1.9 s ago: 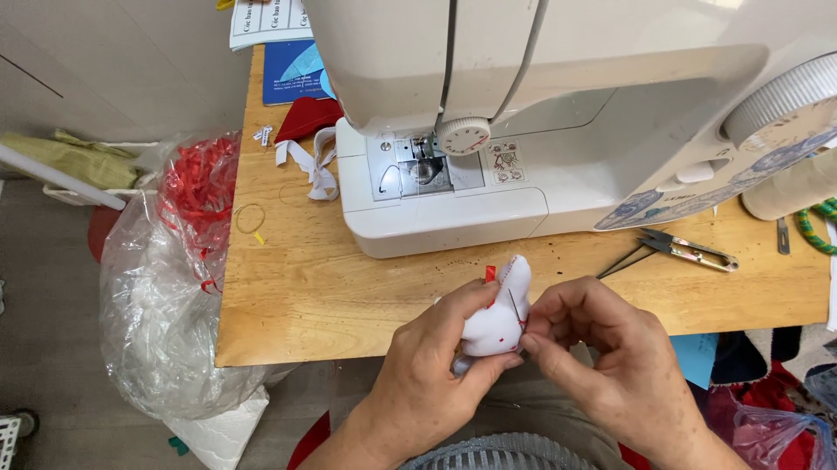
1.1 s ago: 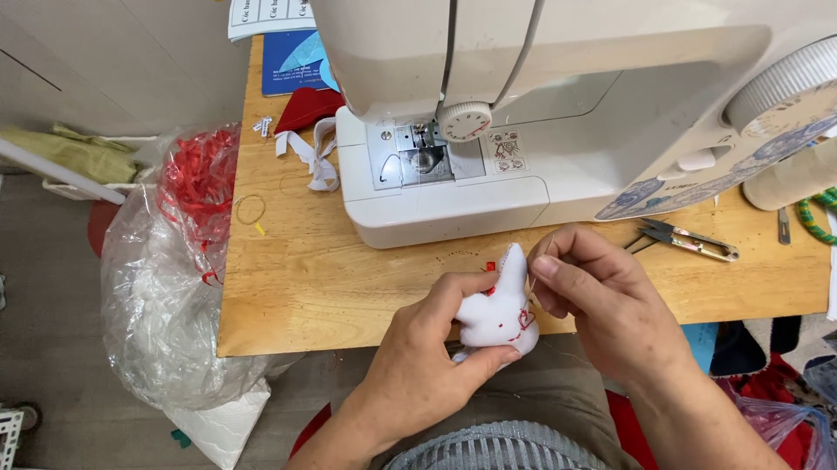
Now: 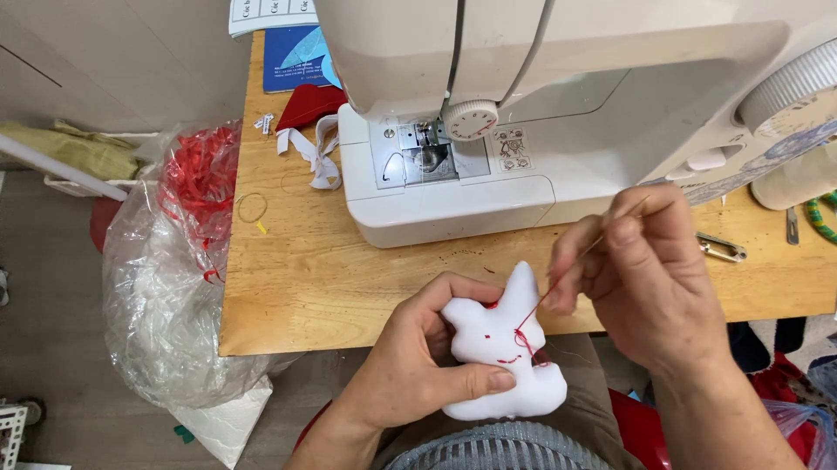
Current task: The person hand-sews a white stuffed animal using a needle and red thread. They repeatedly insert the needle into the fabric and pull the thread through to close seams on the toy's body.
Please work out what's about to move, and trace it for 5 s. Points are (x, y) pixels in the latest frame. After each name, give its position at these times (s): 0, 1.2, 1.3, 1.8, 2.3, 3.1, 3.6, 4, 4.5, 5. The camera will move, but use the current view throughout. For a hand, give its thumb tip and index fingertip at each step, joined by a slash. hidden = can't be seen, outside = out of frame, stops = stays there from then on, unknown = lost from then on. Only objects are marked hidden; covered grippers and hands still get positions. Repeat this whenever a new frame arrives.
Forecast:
white stuffed bunny: (504, 355) (510, 367) (510, 368) (508, 365) (512, 375) (511, 361) (513, 356) (492, 315) (466, 301) (472, 295)
sewing needle with red thread: (595, 243) (551, 364) (551, 364) (562, 349) (561, 355) (610, 380) (692, 399) (662, 364) (628, 324) (618, 302)
left hand: (510, 384)/(501, 302) (516, 405)/(511, 312) (516, 407)/(512, 313) (517, 405)/(508, 311) (519, 418)/(518, 322) (522, 397)/(511, 309) (524, 384)/(513, 306) (500, 334)/(487, 257) (483, 305)/(476, 284) (471, 292)/(487, 289)
right hand: (618, 225)/(615, 224) (598, 335)/(561, 339) (601, 338)/(566, 337) (621, 321)/(582, 320) (596, 338)/(569, 325) (683, 421)/(625, 414) (814, 423)/(749, 436) (743, 365)/(738, 384) (701, 352)/(696, 353) (678, 322)/(661, 309)

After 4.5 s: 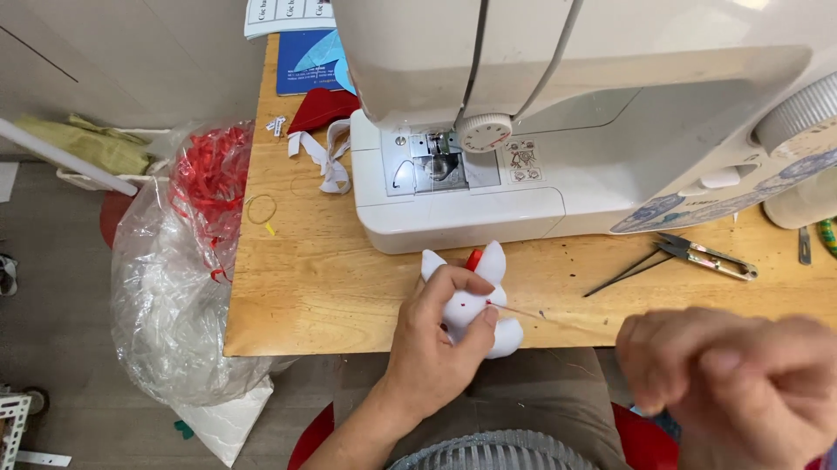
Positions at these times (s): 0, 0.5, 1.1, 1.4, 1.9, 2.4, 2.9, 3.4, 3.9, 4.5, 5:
white stuffed bunny: (473, 309) (479, 304) (490, 307) (503, 306) (507, 302) (499, 312) (489, 309) (489, 313) (503, 308) (504, 297) (535, 327)
sewing needle with red thread: (641, 342) (630, 318) (613, 325) (619, 325) (627, 326) (634, 327) (532, 319) (528, 320) (531, 322) (531, 329) (521, 294)
left hand: (490, 314)/(484, 293) (478, 301)/(494, 298) (505, 319)/(482, 278) (496, 284)/(500, 299) (505, 294)/(500, 282) (526, 336)/(501, 285) (518, 323)/(492, 291) (519, 329)/(491, 296) (518, 326)/(510, 306) (493, 327)/(488, 316) (509, 341)/(521, 335)
right hand: (716, 374)/(712, 375) (692, 341)/(674, 327) (617, 336)/(599, 326) (446, 444)/(453, 417) (520, 427)/(515, 403) (661, 339)/(640, 328) (560, 342)/(549, 317) (557, 340)/(546, 324) (550, 334)/(538, 325) (539, 349)/(529, 324) (593, 308)/(579, 307)

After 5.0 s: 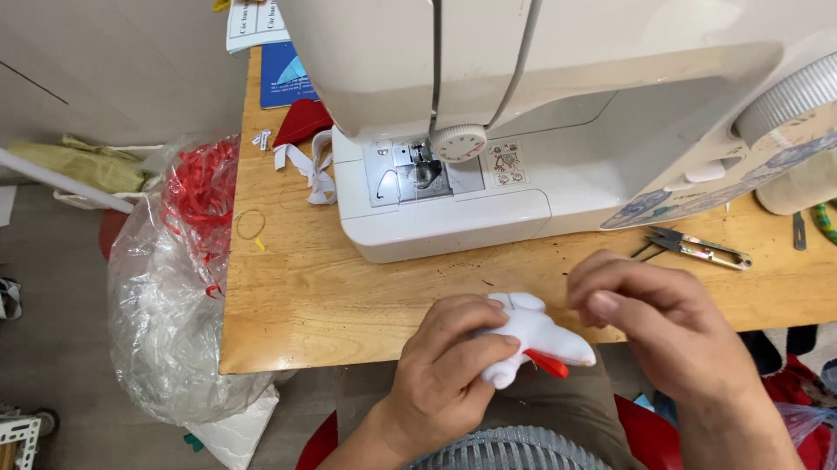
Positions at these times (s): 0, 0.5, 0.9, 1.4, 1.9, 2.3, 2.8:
white stuffed bunny: (526, 334) (532, 382) (524, 395) (535, 389) (537, 367) (520, 363) (517, 329)
sewing needle with red thread: (510, 302) (543, 329) (628, 245) (618, 234) (604, 239) (598, 236) (542, 332)
left hand: (501, 349)/(511, 344) (529, 399)/(527, 356) (522, 429)/(518, 355) (532, 411)/(532, 341) (520, 388)/(533, 308) (505, 383)/(528, 307) (486, 331)/(509, 302)
right hand: (584, 311)/(571, 310) (550, 300)/(548, 315) (638, 245)/(633, 248) (636, 225)/(637, 235) (624, 245)/(622, 241) (612, 238)/(609, 237) (602, 361)/(570, 363)

